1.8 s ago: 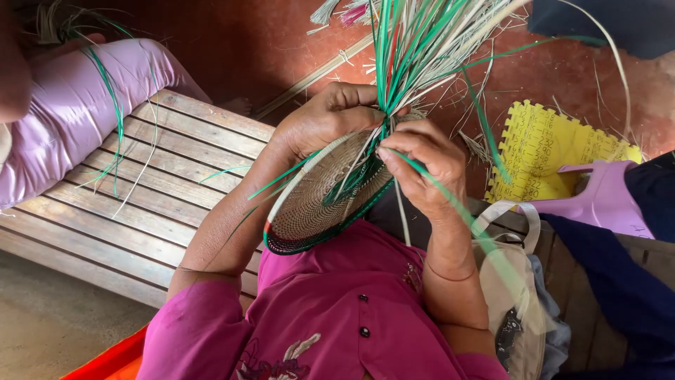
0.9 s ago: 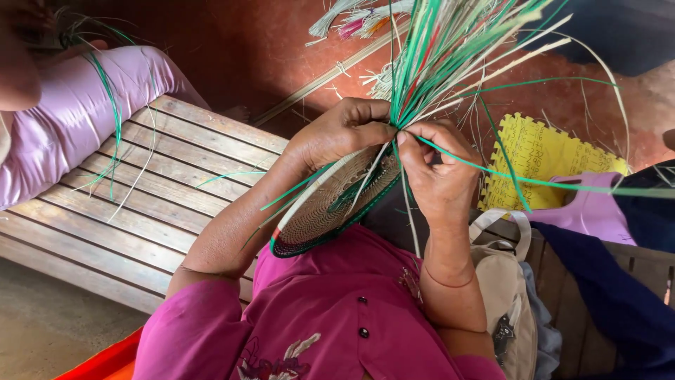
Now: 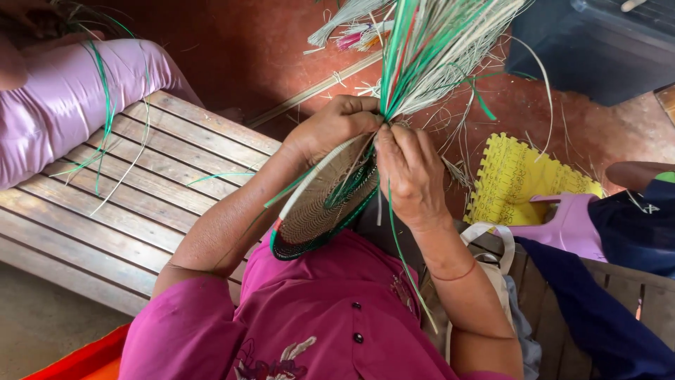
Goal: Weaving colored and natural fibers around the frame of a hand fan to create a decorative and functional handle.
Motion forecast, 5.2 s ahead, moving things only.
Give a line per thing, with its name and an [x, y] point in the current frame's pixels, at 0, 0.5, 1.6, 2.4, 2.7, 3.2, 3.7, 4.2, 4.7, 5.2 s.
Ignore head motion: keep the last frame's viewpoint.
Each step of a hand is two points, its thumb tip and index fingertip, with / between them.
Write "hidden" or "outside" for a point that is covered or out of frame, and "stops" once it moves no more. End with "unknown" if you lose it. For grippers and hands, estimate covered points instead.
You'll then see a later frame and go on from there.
woven hand fan with green and natural fiber handle: [340, 185] [331, 188] [340, 189] [335, 188] [332, 188] [329, 189] [331, 192] [333, 194] [340, 189] [375, 186]
left hand: [376, 129]/[394, 126] [374, 132]/[392, 126] [380, 142]/[394, 142] [373, 140]/[391, 136] [372, 137]/[389, 133] [368, 137]/[387, 134] [376, 150]/[390, 146] [380, 151]/[395, 145] [364, 146]/[368, 144] [375, 155]/[392, 139]
right hand: [382, 136]/[379, 127] [381, 163]/[365, 149] [405, 133]/[404, 142] [394, 121]/[401, 120] [377, 136]/[377, 130] [360, 171]/[359, 167] [397, 166]/[383, 154] [405, 142]/[393, 134] [398, 155]/[404, 147] [371, 175]/[386, 156]

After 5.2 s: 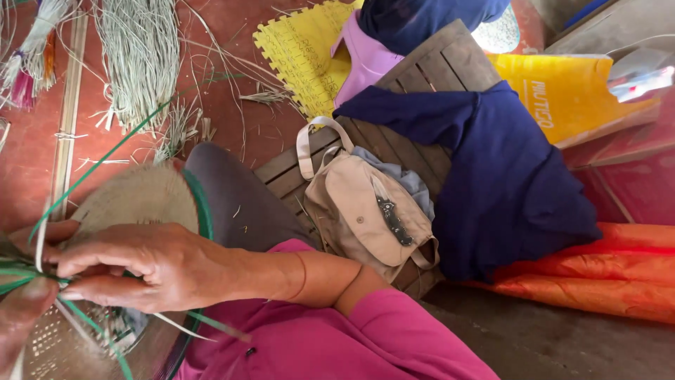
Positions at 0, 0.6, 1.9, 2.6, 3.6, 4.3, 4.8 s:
woven hand fan with green and natural fiber handle: [111, 290] [129, 247] hidden [107, 304] [64, 342] [100, 309] [89, 311]
left hand: [50, 282]/[71, 225] [59, 266]/[75, 238] unknown
right hand: [84, 295]/[64, 268] [105, 292]/[100, 291] [358, 328]/[371, 311] [111, 249]/[85, 208] outside outside outside

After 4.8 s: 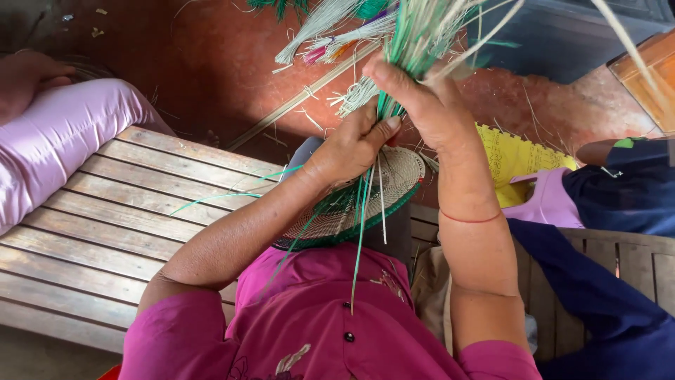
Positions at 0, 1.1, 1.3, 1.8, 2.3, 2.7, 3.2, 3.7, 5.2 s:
woven hand fan with green and natural fiber handle: [367, 185] [362, 191] [364, 192] [360, 195] [378, 217] [346, 189] [341, 195] [343, 192] [351, 195]
left hand: [400, 118]/[389, 123] [400, 109]/[402, 115] [408, 119]/[416, 108] [401, 116]/[394, 134] [446, 167]/[434, 185] [395, 104]/[389, 86] [392, 109]/[390, 86] [395, 116]/[394, 103] [383, 123]/[393, 129]
right hand: [381, 67]/[372, 78] [450, 84]/[446, 66] [474, 59]/[470, 36] [500, 115]/[485, 107] [354, 118]/[353, 122] [404, 100]/[410, 118] [354, 112]/[353, 113] [422, 132]/[417, 118] [443, 137]/[436, 131]

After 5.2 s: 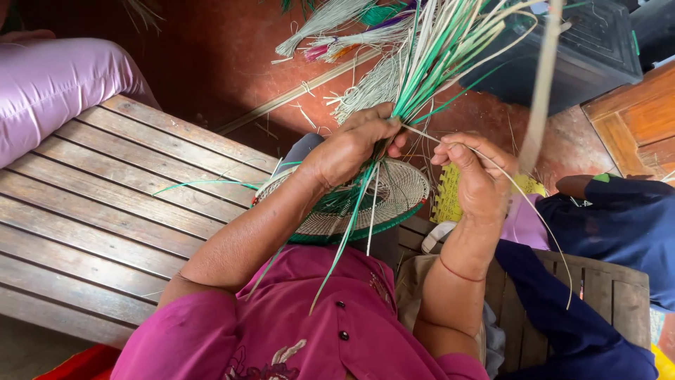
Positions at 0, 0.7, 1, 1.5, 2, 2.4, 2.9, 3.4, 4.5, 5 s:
woven hand fan with green and natural fiber handle: [356, 192] [367, 207] [359, 196] [363, 199] [354, 195] [365, 210] [358, 204] [351, 200] [362, 210] [354, 200]
left hand: [399, 125]/[408, 132] [433, 148]/[439, 175] [410, 125]/[428, 136] [400, 129]/[402, 121] [407, 102]/[424, 123] [439, 130]/[451, 155] [422, 115]/[440, 104] [427, 107]/[427, 93] [436, 122]/[454, 151] [422, 92]/[444, 93]
right hand: [452, 146]/[446, 140] [388, 123]/[379, 121] [430, 115]/[430, 127] [398, 120]/[387, 119] [471, 92]/[461, 84] [419, 120]/[389, 94] [411, 103]/[401, 87] [439, 110]/[434, 95] [445, 70]/[429, 82] [454, 104]/[451, 121]

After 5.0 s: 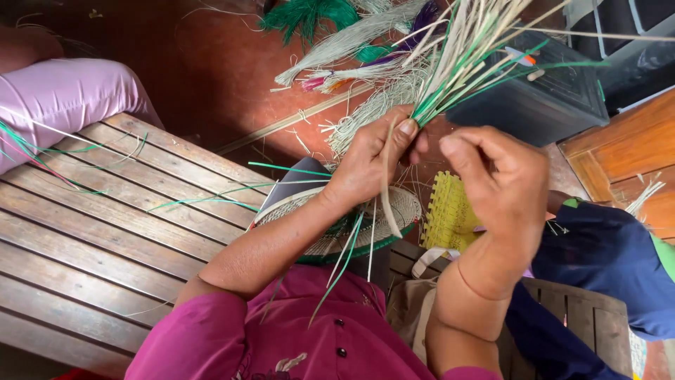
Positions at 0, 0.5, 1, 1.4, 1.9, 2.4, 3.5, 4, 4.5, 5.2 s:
woven hand fan with green and natural fiber handle: [350, 217] [347, 216] [360, 226] [361, 219] [357, 214] [367, 215] [367, 217] [359, 216] [354, 212] [354, 214]
left hand: [414, 123]/[433, 124] [404, 106]/[406, 139] [438, 138]/[444, 154] [431, 125]/[442, 131] [419, 113]/[434, 100] [418, 113]/[437, 106] [419, 110]/[442, 105] [416, 108]/[435, 107] [413, 105]/[428, 99] [420, 108]/[432, 98]
right hand: [441, 135]/[439, 150] [467, 125]/[464, 113] [420, 100]/[412, 106] [432, 126]/[422, 109] [457, 147]/[444, 153] [433, 147]/[424, 152] [430, 123]/[424, 132] [435, 119]/[452, 95] [435, 110]/[443, 93] [440, 111]/[443, 99]

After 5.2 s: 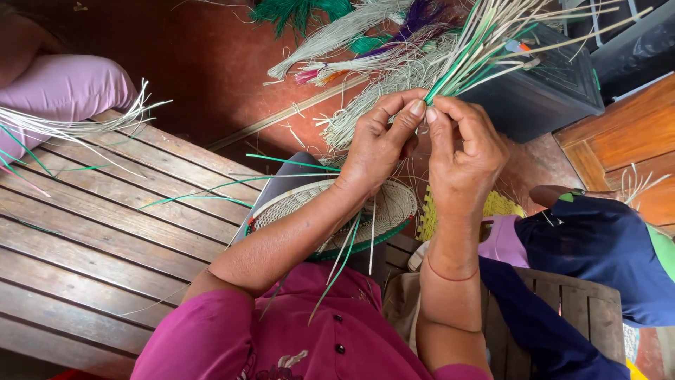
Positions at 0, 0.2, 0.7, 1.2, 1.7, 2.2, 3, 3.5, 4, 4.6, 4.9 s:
woven hand fan with green and natural fiber handle: [350, 213] [350, 213] [349, 216] [353, 214] [353, 205] [366, 199] [341, 205] stops
left hand: [416, 103]/[427, 92] [414, 102]/[427, 91] [418, 106]/[430, 92] [426, 114]/[438, 101] [418, 127]/[414, 81] [386, 150]/[403, 121] [361, 178]/[372, 178] [373, 179]/[364, 181] [368, 186]/[361, 178] [366, 193]/[354, 174] [360, 177]/[345, 168]
right hand: [436, 107]/[439, 94] [436, 115]/[445, 101] [442, 113]/[453, 96] [468, 88]/[461, 86] [513, 139]/[522, 142] unknown

